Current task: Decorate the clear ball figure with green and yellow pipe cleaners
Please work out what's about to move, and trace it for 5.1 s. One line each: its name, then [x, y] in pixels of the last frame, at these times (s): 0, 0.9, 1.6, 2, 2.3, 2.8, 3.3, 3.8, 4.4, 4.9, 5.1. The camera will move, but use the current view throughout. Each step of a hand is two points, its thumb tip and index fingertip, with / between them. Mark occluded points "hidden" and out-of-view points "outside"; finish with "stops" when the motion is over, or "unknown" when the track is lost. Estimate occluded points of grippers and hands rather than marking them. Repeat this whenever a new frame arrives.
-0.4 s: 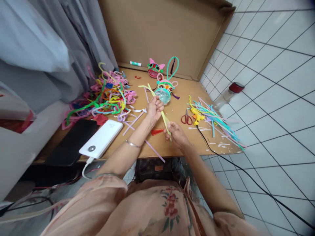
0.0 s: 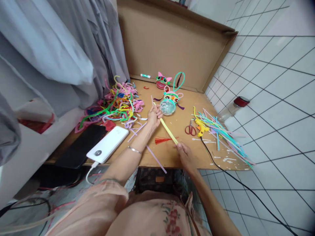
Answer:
pale yellow pipe cleaner: [168, 131] [169, 131] [168, 132] [170, 131] [166, 124] [186, 111] [187, 113] [186, 118] [182, 119] [180, 116] [181, 115]
pale yellow pipe cleaner: [167, 131] [170, 133] [170, 133] [172, 134] [173, 138] [182, 132] stops
long lilac pipe cleaner: [151, 152] [151, 152] [151, 152] [151, 152] [151, 152] [151, 152] [151, 152] [151, 152] [153, 150] [159, 148] [159, 148]
crossed pair of lilac pipe cleaners: [142, 127] [142, 127] [142, 127] [142, 127] [142, 127] [142, 127] [142, 127] [142, 127] [144, 106] [147, 112] [147, 112]
left hand: [156, 105]/[158, 107] [154, 107]/[156, 107] [152, 107]/[150, 110] [156, 107]/[156, 109] [159, 105]/[163, 106] [176, 137]/[171, 135] [168, 132]/[168, 130] [150, 106]/[149, 103] [150, 116]/[149, 113] [164, 114]/[162, 118] [162, 114]/[163, 112]
right hand: [177, 143]/[173, 148] [180, 145]/[176, 149] [180, 145]/[178, 153] [177, 139]/[175, 136] [164, 124]/[164, 129] [184, 115]/[181, 119] [184, 115]/[180, 119] [185, 112]/[180, 116] [182, 116]/[177, 119] [181, 119]/[179, 117] [182, 118]/[180, 117]

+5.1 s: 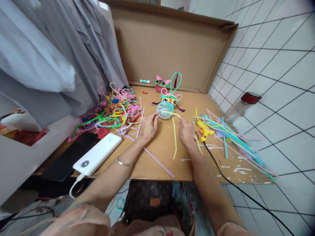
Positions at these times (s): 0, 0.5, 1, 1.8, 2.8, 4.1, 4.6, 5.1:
pale yellow pipe cleaner: [179, 117] [177, 119] [173, 121] [174, 119] [172, 121] [176, 119] [169, 120] [168, 119]
left hand: [157, 117]/[159, 116] [160, 117]/[160, 116] [160, 117]/[161, 118] [164, 120]/[164, 122] [168, 123]/[167, 124] [168, 118]/[169, 118] [164, 121]/[164, 123] [165, 119]/[165, 121]
right hand: [181, 121]/[180, 120] [179, 122]/[177, 121] [175, 123]/[174, 122] [176, 121]/[174, 118] [174, 122]/[172, 121] [174, 119]/[174, 119] [188, 115]/[186, 115] [174, 123]/[172, 124]

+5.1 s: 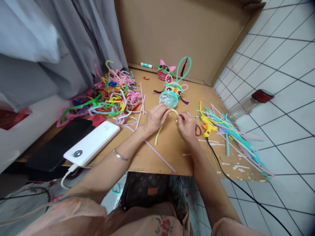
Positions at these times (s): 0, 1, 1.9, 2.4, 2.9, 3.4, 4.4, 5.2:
pale yellow pipe cleaner: [172, 111] [173, 116] [178, 111] [178, 113] [176, 115] [177, 113] [177, 117] [175, 115]
left hand: [170, 111]/[170, 113] [172, 121]/[177, 121] [171, 110]/[173, 109] [169, 114]/[171, 114] [169, 115]/[170, 118] [172, 114]/[172, 114] [174, 111]/[178, 117] [174, 110]/[171, 113]
right hand: [178, 116]/[175, 116] [173, 116]/[171, 120] [180, 115]/[179, 117] [181, 117]/[180, 120] [181, 116]/[181, 117] [182, 113]/[183, 114] [179, 113]/[180, 115] [179, 113]/[182, 111]

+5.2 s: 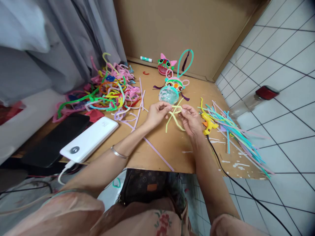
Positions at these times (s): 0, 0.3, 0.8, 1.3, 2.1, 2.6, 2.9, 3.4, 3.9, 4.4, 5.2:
pale yellow pipe cleaner: [176, 111] [173, 112] [174, 111] [174, 111] [176, 109] [176, 108] [177, 108] [176, 106] [176, 106] [178, 105] [176, 103]
left hand: [175, 107]/[172, 110] [172, 106]/[170, 108] [176, 112]/[174, 109] [165, 111]/[167, 114] [168, 107]/[167, 110] [167, 106]/[166, 109] [169, 106]/[168, 109] [170, 103]/[167, 108] [170, 103]/[167, 108] [182, 110]/[175, 115] [181, 110]/[175, 115]
right hand: [180, 110]/[183, 107] [176, 112]/[176, 111] [177, 112]/[175, 115] [180, 114]/[177, 115] [181, 113]/[182, 114] [181, 113]/[181, 114] [182, 111]/[182, 113] [180, 109]/[180, 112] unknown

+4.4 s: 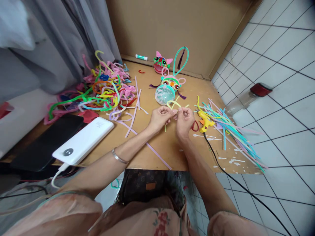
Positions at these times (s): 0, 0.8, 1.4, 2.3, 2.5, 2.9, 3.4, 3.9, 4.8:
pale yellow pipe cleaner: [174, 104] [172, 101] [172, 100] [175, 100] [172, 102] [165, 105] [172, 102] [175, 100] [176, 101]
left hand: [178, 109]/[171, 113] [176, 109]/[171, 113] [172, 110]/[171, 113] [172, 108]/[171, 102] [169, 100]/[169, 104] [165, 100]/[162, 103] [170, 103]/[167, 106] [173, 109]/[168, 107] [174, 108]/[173, 109]
right hand: [179, 106]/[180, 111] [175, 109]/[174, 113] [173, 108]/[173, 113] [172, 109]/[173, 113] [170, 110]/[171, 116] [164, 116]/[167, 120] [170, 111]/[172, 115] [172, 110]/[173, 114] [173, 111]/[171, 112]

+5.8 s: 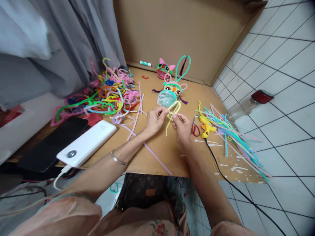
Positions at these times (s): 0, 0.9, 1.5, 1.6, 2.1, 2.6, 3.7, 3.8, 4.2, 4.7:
pale yellow pipe cleaner: [175, 108] [177, 111] [178, 117] [178, 116] [176, 119] [176, 118] [179, 122] [180, 123] [181, 122] [178, 118]
left hand: [171, 110]/[167, 116] [172, 114]/[171, 117] [173, 119]/[170, 124] [173, 119]/[170, 123] [173, 118]/[170, 124] [172, 118]/[170, 123] [175, 124]/[173, 128] [176, 125]/[174, 129] [178, 124]/[176, 129] [174, 120]/[173, 124]
right hand: [173, 115]/[172, 116] [183, 111]/[185, 108] [182, 113]/[182, 109] [182, 114]/[181, 109] [183, 114]/[180, 113] [183, 114]/[181, 112] [186, 115]/[188, 113] [187, 115]/[190, 114] [186, 114]/[191, 114] [183, 113]/[182, 114]

